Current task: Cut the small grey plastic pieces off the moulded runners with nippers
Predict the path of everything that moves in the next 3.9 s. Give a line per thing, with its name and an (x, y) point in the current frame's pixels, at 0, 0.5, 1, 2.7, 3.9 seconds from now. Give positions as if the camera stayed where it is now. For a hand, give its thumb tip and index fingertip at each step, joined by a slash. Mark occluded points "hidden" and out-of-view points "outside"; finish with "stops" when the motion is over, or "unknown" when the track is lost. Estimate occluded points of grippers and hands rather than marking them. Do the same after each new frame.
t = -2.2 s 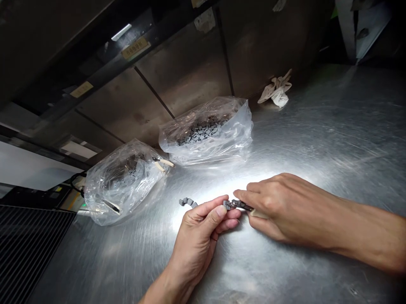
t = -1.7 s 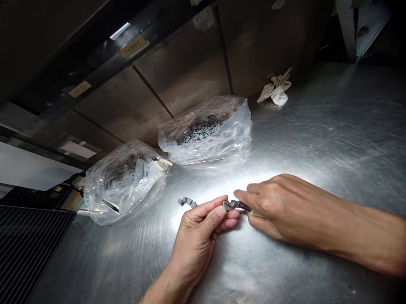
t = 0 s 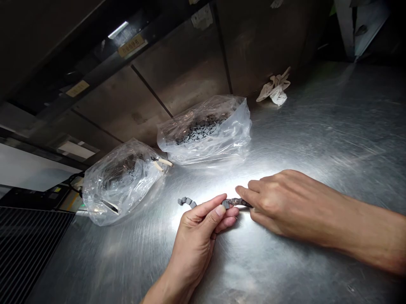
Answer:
metal nippers with cream handles: (242, 203) (244, 205) (245, 206) (245, 209) (250, 174)
left hand: (226, 206)/(226, 196) (226, 205)/(226, 196) (226, 204)/(224, 196) (221, 212)/(216, 202) unknown
right hand: (255, 201)/(253, 204) (255, 203)/(254, 207) (258, 209)/(252, 207) (247, 214)/(243, 212) (265, 178)/(263, 165)

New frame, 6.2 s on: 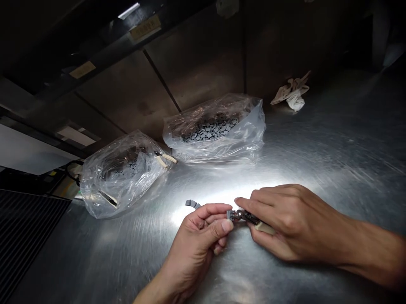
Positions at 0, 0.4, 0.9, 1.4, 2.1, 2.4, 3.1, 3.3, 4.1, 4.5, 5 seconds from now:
metal nippers with cream handles: (249, 218) (249, 218) (248, 218) (248, 218) (250, 225) (250, 226) (252, 210) (251, 212) (251, 220) stops
left hand: (234, 221)/(231, 209) (233, 222)/(230, 210) (234, 222)/(230, 211) (234, 222)/(229, 211) (237, 227)/(230, 212) (237, 228)/(230, 213) (222, 212)/(226, 204) (221, 214)/(226, 206) (222, 210)/(232, 211) (222, 209)/(232, 211) (225, 208)/(234, 212)
right hand: (255, 218)/(238, 209) (257, 220)/(244, 216) (257, 219)/(247, 217) (259, 220)/(250, 220) (264, 236)/(250, 236) (264, 232)/(251, 236) (261, 217)/(254, 220) (259, 216)/(252, 219) (258, 225)/(255, 225) stops

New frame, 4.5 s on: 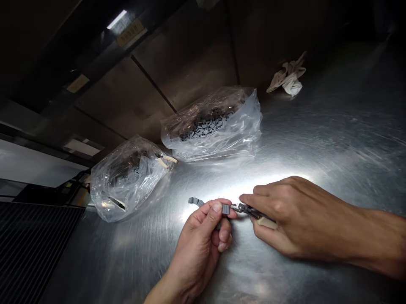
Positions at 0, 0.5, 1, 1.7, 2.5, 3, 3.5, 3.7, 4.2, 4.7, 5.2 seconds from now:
metal nippers with cream handles: (252, 212) (252, 213) (252, 213) (250, 214) (251, 195) (250, 195) (249, 196) (251, 201) (251, 205) stops
small grey plastic piece: (226, 209) (228, 211) (229, 212) (230, 213) (164, 209) hidden hidden hidden hidden hidden hidden
small grey plastic piece: (191, 200) (191, 200) (191, 200) (191, 200) (191, 200) (189, 202) (220, 202) (227, 199) (232, 203) stops
left hand: (222, 203)/(232, 204) (224, 202)/(233, 205) (225, 204)/(234, 207) (227, 204)/(236, 209) (169, 190)/(173, 193) (193, 206)/(194, 203) (219, 202)/(225, 197) (227, 199)/(235, 201) (230, 201)/(238, 211) (232, 201)/(238, 208) (232, 202)/(237, 207)
right hand: (258, 216)/(257, 217) (257, 217)/(257, 218) (259, 217)/(258, 219) (262, 215)/(260, 220) (262, 199)/(265, 206) (262, 202)/(261, 206) (261, 202)/(254, 203) (259, 206)/(254, 206) (261, 205)/(256, 208) (260, 207)/(257, 209) (260, 208)/(259, 211)

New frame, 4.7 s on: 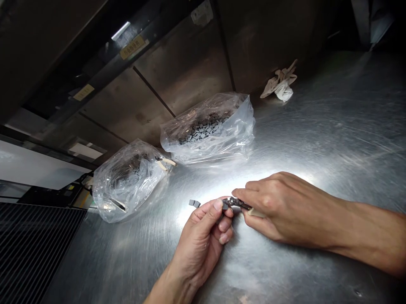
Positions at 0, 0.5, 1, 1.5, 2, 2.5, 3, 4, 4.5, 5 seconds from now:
metal nippers with cream handles: (242, 204) (242, 205) (244, 190) (245, 197) (249, 204) (247, 205) (245, 204) (243, 207) stops
left hand: (223, 201)/(229, 208) (224, 201)/(229, 207) (224, 203)/(232, 200) (224, 203)/(226, 196) (225, 205)/(230, 194) (225, 204)/(232, 198) (225, 205)/(233, 202) (224, 207)/(233, 203) stops
right hand: (250, 207)/(248, 209) (250, 208)/(250, 211) (251, 195)/(253, 201) (251, 201)/(252, 204) (255, 205)/(249, 204) (255, 206)/(250, 205) (253, 205)/(253, 205) (252, 209)/(247, 210) stops

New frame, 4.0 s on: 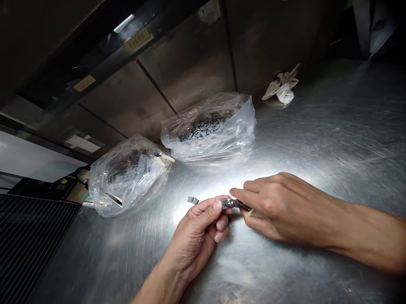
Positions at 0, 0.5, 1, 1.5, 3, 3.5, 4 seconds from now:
metal nippers with cream handles: (241, 205) (240, 205) (240, 205) (239, 208) hidden (241, 189) (240, 193)
small grey plastic piece: (225, 204) (224, 206) (225, 205) (224, 205) hidden (168, 202) hidden

